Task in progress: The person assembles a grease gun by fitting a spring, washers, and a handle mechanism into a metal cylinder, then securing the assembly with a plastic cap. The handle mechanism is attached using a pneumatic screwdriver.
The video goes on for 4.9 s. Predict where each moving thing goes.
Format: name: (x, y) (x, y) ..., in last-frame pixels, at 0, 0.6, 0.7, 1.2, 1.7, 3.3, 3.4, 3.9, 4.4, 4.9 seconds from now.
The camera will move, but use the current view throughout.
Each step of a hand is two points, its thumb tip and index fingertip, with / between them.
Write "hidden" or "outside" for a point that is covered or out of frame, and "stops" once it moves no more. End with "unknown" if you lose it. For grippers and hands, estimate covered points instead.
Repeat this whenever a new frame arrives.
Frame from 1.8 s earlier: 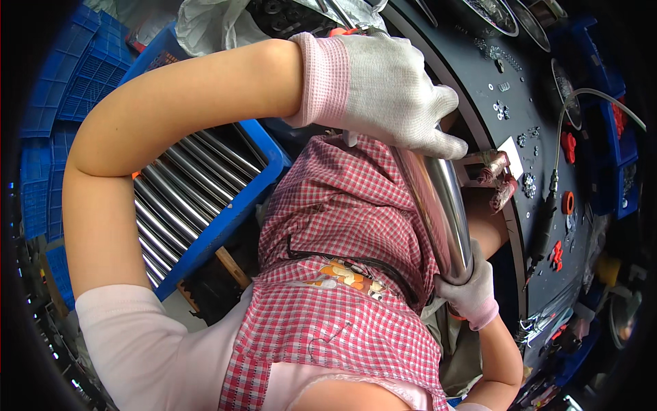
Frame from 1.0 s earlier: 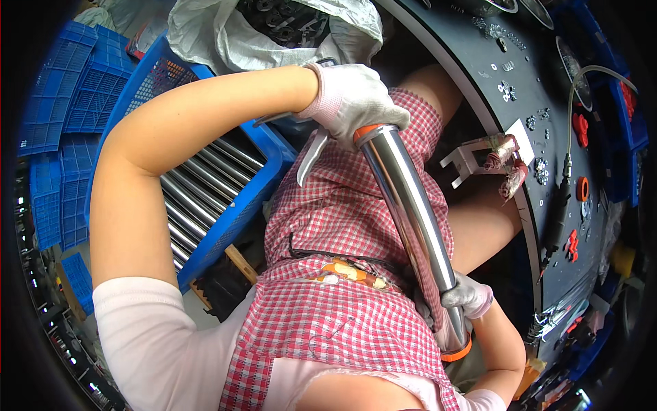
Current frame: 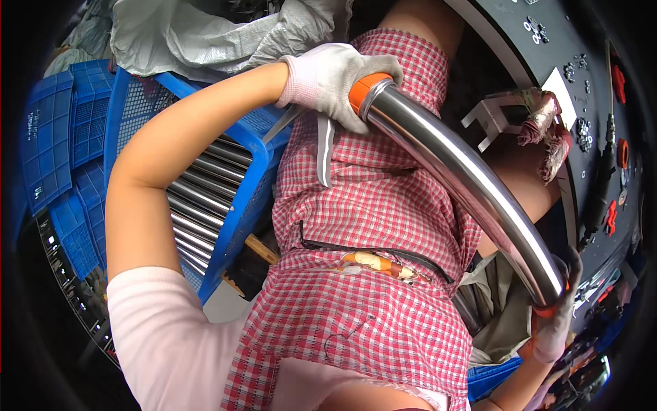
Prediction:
gun handle with orange collar and plunger rod: (354, 98) (360, 91) (361, 91) (380, 140) (392, 137) (115, 110) (64, 196) (268, 45) (231, 89) (252, 93)
steel cylinder: (477, 185) (491, 189) (491, 190) (438, 213) (458, 212) (453, 256) (456, 242) (439, 242) (440, 269) (453, 271)
orange end cap: (552, 303) (568, 318) (570, 321) (471, 326) hidden hidden hidden hidden hidden hidden
left hand: (359, 125)/(390, 84) (366, 128)/(402, 92) (363, 130)/(401, 95) (373, 144)/(420, 126) (382, 139)/(433, 122) unknown
right hand: (568, 294)/(563, 249) (569, 332)/(588, 302) (564, 313)/(582, 284) (452, 304)/(457, 267) (471, 296)/(482, 272) (451, 272)/(456, 276) (445, 246)/(449, 255) (490, 266)/(408, 258) (452, 329)/(431, 244) (445, 321)/(427, 259)

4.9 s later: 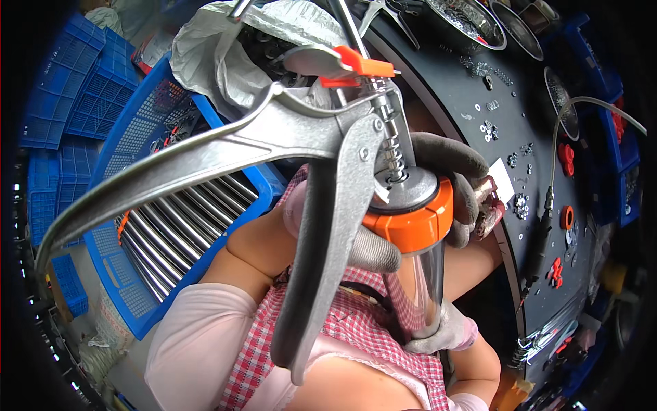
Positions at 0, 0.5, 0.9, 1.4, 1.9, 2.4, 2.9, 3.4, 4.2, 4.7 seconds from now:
gun handle with orange collar and plunger rod: (364, 154) (258, 223) (254, 208) (292, 108) (296, 75) (330, 94) (344, 104) (369, 124) (327, 88) (368, 155)
steel cylinder: (419, 288) (395, 325) (391, 310) (425, 234) (409, 270) (401, 234) (395, 225) (397, 245) (432, 238) (474, 347)
left hand: (363, 233)/(412, 148) (300, 269)/(390, 202) (310, 317)/(367, 173) (287, 92)/(321, 90) (264, 44)/(329, 59) (349, 91)/(391, 103) (341, 104)/(393, 110) (345, 116)/(407, 122) (322, 58)/(337, 61) unknown
right hand: (407, 351)/(390, 302) (397, 370)/(388, 316) (395, 358)/(398, 308) (438, 273)/(466, 239) (410, 340)/(434, 283) (395, 302)/(425, 242) (388, 282)/(426, 230) (389, 316)/(367, 257) (437, 280)/(463, 248) (450, 340)/(467, 335)

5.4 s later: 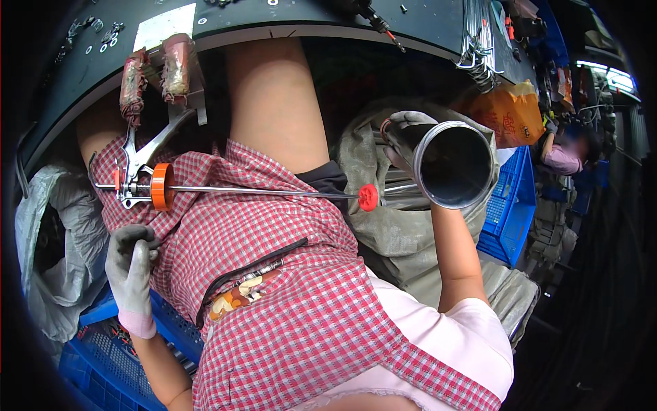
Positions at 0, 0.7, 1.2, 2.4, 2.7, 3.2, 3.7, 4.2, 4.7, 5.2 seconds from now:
gun handle with orange collar and plunger rod: (169, 187) (169, 187) (169, 187) (169, 187) (167, 187) (161, 219) (154, 223) (156, 221) (156, 218) (162, 262)
steel cylinder: (443, 159) (67, 196) (98, 210) (478, 122) (457, 167) (469, 189) (400, 190) (406, 121) stops
orange end cap: hidden (316, 140) (303, 177) outside stops
steel cylinder: hidden hidden hidden hidden hidden hidden hidden (414, 204) (482, 178) (446, 152)
right hand: (393, 151)/(402, 118) (334, 116)/(274, 130) (287, 219)/(289, 132) (464, 145)/(447, 80) (478, 163)/(466, 137) (498, 195)/(479, 176) (410, 170)/(404, 167) (403, 216)/(402, 193) (527, 204)/(515, 180) (517, 155)/(505, 122)

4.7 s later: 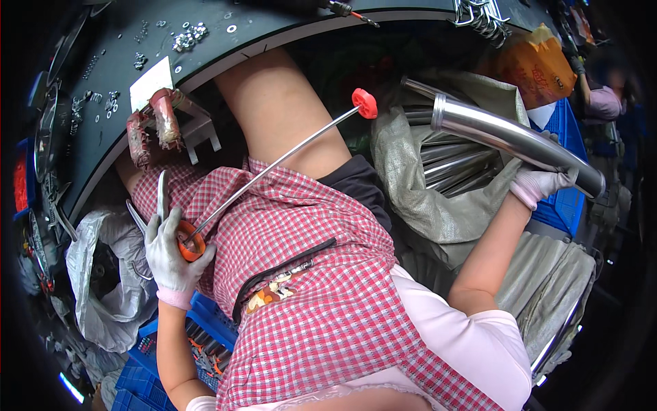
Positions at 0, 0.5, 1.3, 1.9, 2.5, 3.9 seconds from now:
gun handle with orange collar and plunger rod: (193, 236) (199, 266) (192, 260) (161, 269) (155, 293) (176, 243)
steel cylinder: (518, 141) (468, 118) (326, 204) (336, 99) (332, 113) hidden
left hand: (202, 251)/(175, 212) (220, 276)/(161, 227) (227, 321)/(140, 158) (256, 275)/(174, 121) (275, 248)/(159, 132) (248, 226)/(192, 129)
right hand: (571, 163)/(554, 138) (545, 106)/(522, 70) (562, 286)/(555, 142) (564, 25)/outside unknown

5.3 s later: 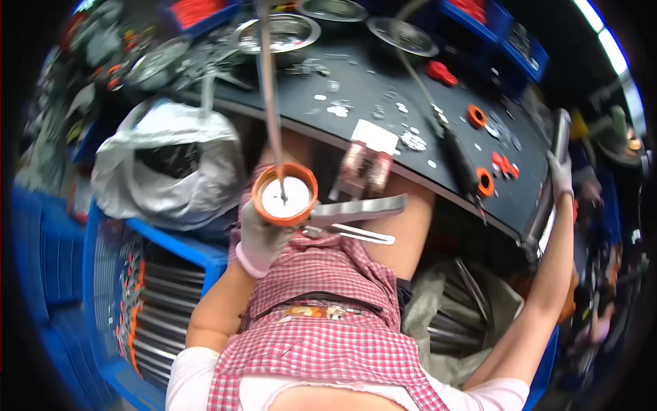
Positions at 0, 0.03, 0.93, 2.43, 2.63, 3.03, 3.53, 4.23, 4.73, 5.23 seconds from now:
gun handle with orange collar and plunger rod: (285, 193) (275, 185) (174, 74) (94, 146) (88, 84) (107, 27) (126, 30) (120, 67) stops
steel cylinder: (549, 185) (539, 186) hidden (525, 182) stops
left hand: (306, 217)/(290, 187) (296, 210)/(281, 180) (166, 92)/(160, 84) (129, 186)/(128, 160) (112, 128)/(120, 116) (110, 41)/(115, 38) (125, 40)/(122, 46) (106, 76)/(107, 82) (201, 169)/(194, 156) (177, 151)/(172, 152)
right hand: (549, 149)/(558, 141) (539, 154)/(549, 148) (509, 165)/(534, 97) (227, 251)/(206, 217) (190, 244)/(169, 184) (251, 208)/(239, 199) (237, 208)/(226, 200) (244, 201)/(233, 197) (264, 201)/(253, 196) (268, 193)/(257, 189)

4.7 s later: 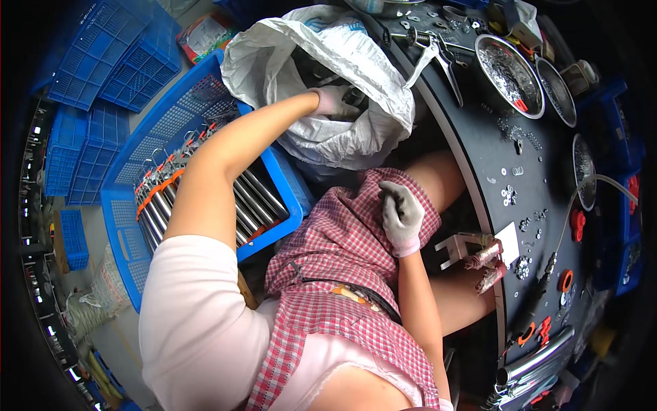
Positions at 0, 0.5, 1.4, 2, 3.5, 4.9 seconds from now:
bare metal gun handle: hidden hidden (436, 223) (503, 164) (513, 224) (514, 256)
small metal spring: (517, 171) (517, 171) (517, 171) (517, 171) hidden (502, 234)
left hand: (350, 110)/(350, 91) (341, 77)/(334, 72) (425, 192)/(459, 201) (517, 171)/(517, 158) (499, 236)/(511, 226) (508, 261)/(515, 247)
right hand: (389, 197)/(385, 187) (398, 195)/(394, 184) (456, 244)/(445, 245) (537, 180)/(531, 182) (535, 353)/(546, 357) (504, 290)/(500, 280)

